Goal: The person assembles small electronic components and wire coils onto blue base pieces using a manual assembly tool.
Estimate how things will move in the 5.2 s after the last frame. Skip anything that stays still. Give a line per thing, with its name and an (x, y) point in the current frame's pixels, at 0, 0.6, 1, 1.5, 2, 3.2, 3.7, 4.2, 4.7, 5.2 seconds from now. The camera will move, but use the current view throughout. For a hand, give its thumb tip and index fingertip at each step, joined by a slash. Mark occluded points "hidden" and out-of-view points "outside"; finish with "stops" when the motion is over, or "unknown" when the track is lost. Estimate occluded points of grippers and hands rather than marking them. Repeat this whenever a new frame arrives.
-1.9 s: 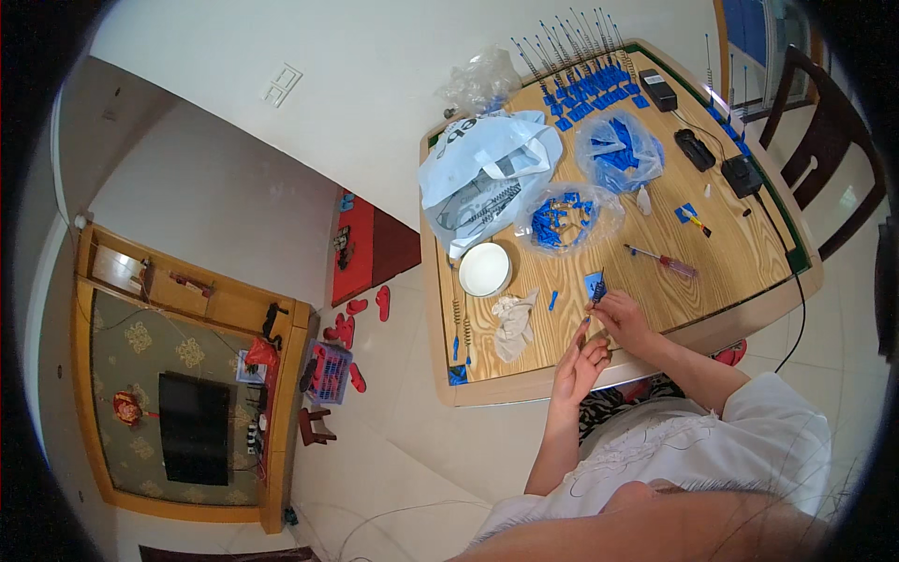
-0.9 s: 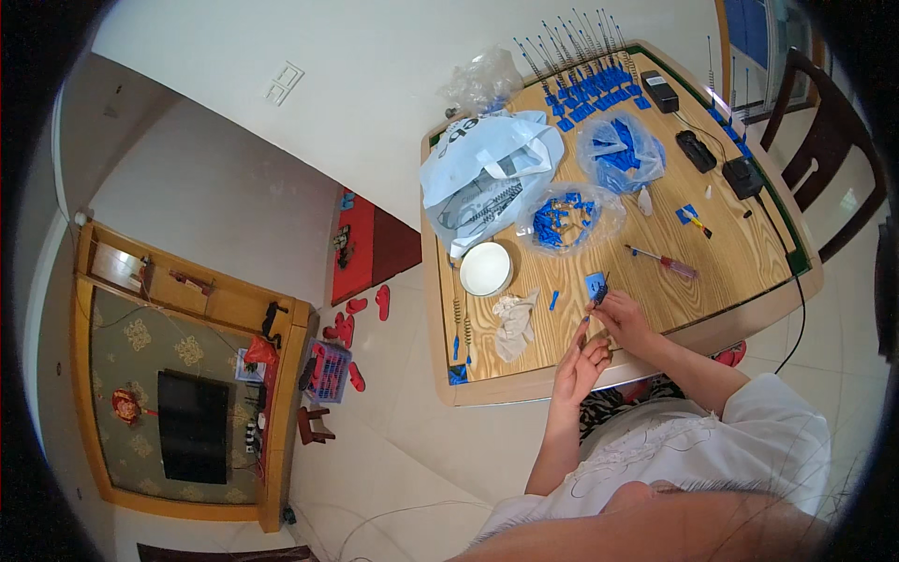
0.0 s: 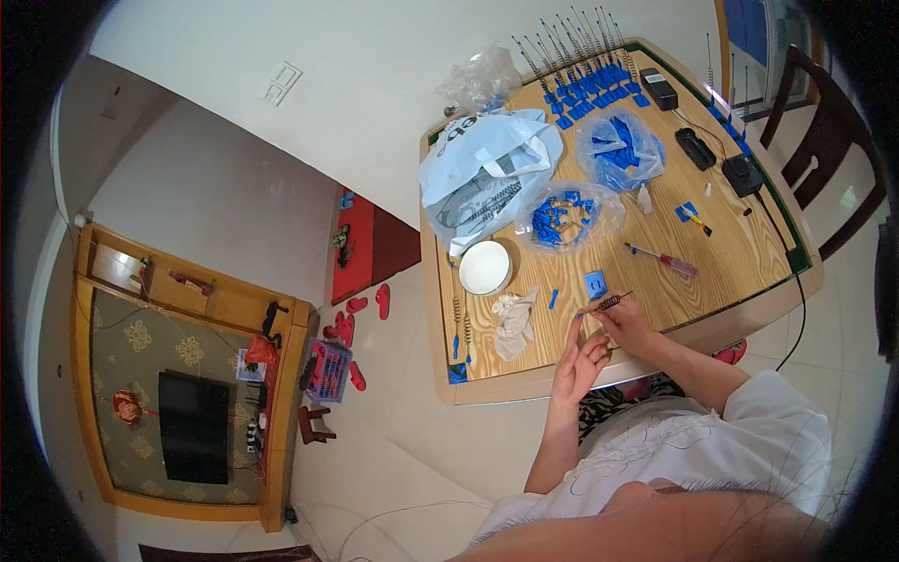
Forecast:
black coiled wire antenna: (608, 302) (605, 308) (605, 302) (606, 296) (611, 294) (581, 272) (568, 278) (580, 266) (593, 215) (566, 220)
small blue plastic tip cap: (577, 316) (579, 318) (581, 318) (581, 319) (583, 318) (585, 317) (569, 319) (560, 320) (558, 309) (556, 312)
left hand: (573, 345)/(581, 317) (574, 344)/(581, 318) (574, 344)/(583, 318) (574, 344)/(583, 319) (574, 345)/(584, 319) (594, 333)/(584, 315) (567, 325)/(564, 321) (562, 327)/(556, 321) (552, 323)/(548, 315) (558, 318)/(553, 311)
right hand: (596, 316)/(594, 310) (596, 318)/(591, 311) (596, 317)/(589, 308) (597, 312)/(593, 308) (598, 312)/(595, 309) (586, 304)/(582, 300) (572, 317)/(569, 312) (576, 316)/(563, 309) (578, 268)/(564, 269) (562, 276)/(553, 275)

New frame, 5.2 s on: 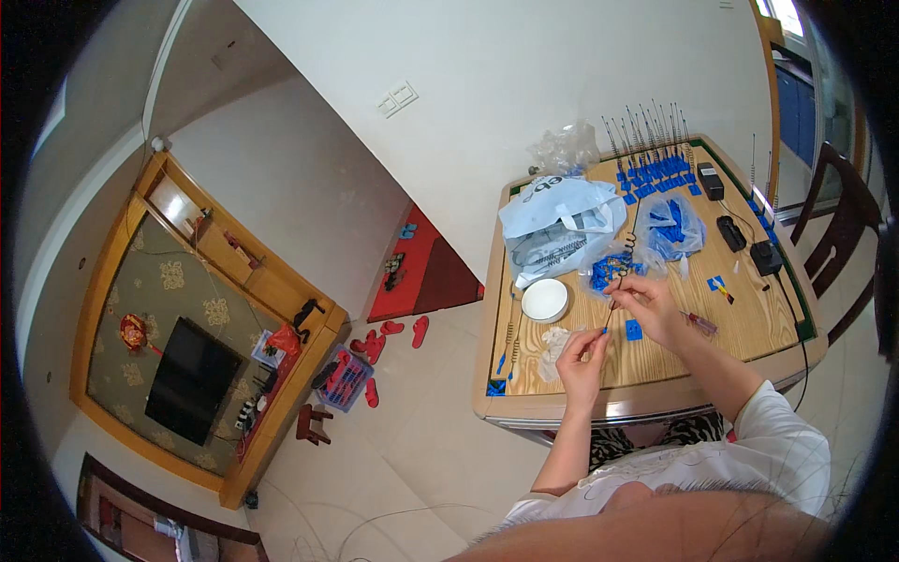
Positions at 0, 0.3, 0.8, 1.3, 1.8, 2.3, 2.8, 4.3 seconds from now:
black coiled wire antenna: (627, 257) (620, 271) (624, 282) (629, 284) (626, 281) (631, 280) (628, 295) (634, 299)
right hand: (618, 294)/(611, 294) (616, 303)/(610, 299) (618, 316)/(609, 308) (624, 316)/(613, 309) (622, 317)/(613, 312) (624, 314)/(616, 311) (621, 324)/(614, 319) (624, 325)/(625, 319)

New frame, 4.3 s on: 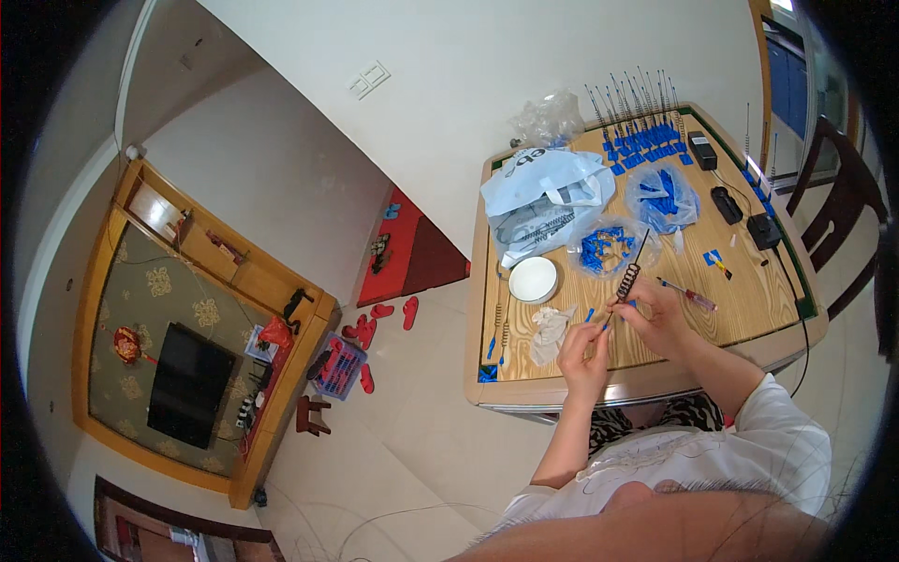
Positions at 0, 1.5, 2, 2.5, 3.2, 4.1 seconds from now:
black coiled wire antenna: (628, 281) (647, 280) (647, 280) (640, 283) (634, 292) (644, 289)
right hand: (618, 310)/(618, 304) (635, 306)/(631, 302) (632, 308)/(628, 303) (628, 311)/(624, 307) (622, 319)/(625, 314) (655, 308)/(657, 306)

